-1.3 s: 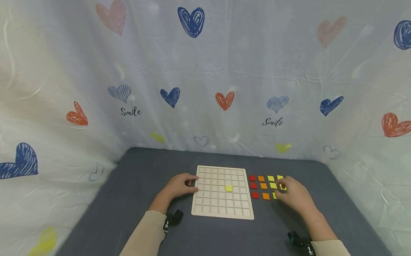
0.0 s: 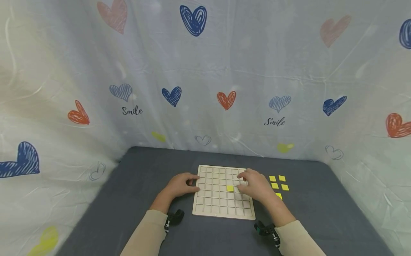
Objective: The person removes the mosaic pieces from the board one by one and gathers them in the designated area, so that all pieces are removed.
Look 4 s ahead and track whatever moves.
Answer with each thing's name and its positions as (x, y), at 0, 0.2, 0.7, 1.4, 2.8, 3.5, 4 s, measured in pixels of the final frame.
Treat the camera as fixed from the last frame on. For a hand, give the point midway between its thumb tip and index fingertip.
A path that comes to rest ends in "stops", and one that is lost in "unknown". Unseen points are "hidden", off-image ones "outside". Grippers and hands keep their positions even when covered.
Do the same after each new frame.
yellow square mosaic tile: (230, 188) (230, 188) (230, 188) (230, 187) (264, 177) (288, 193) (289, 197)
right hand: (236, 183) (232, 185) (232, 190) (230, 188) (264, 179) (290, 194) (291, 199)

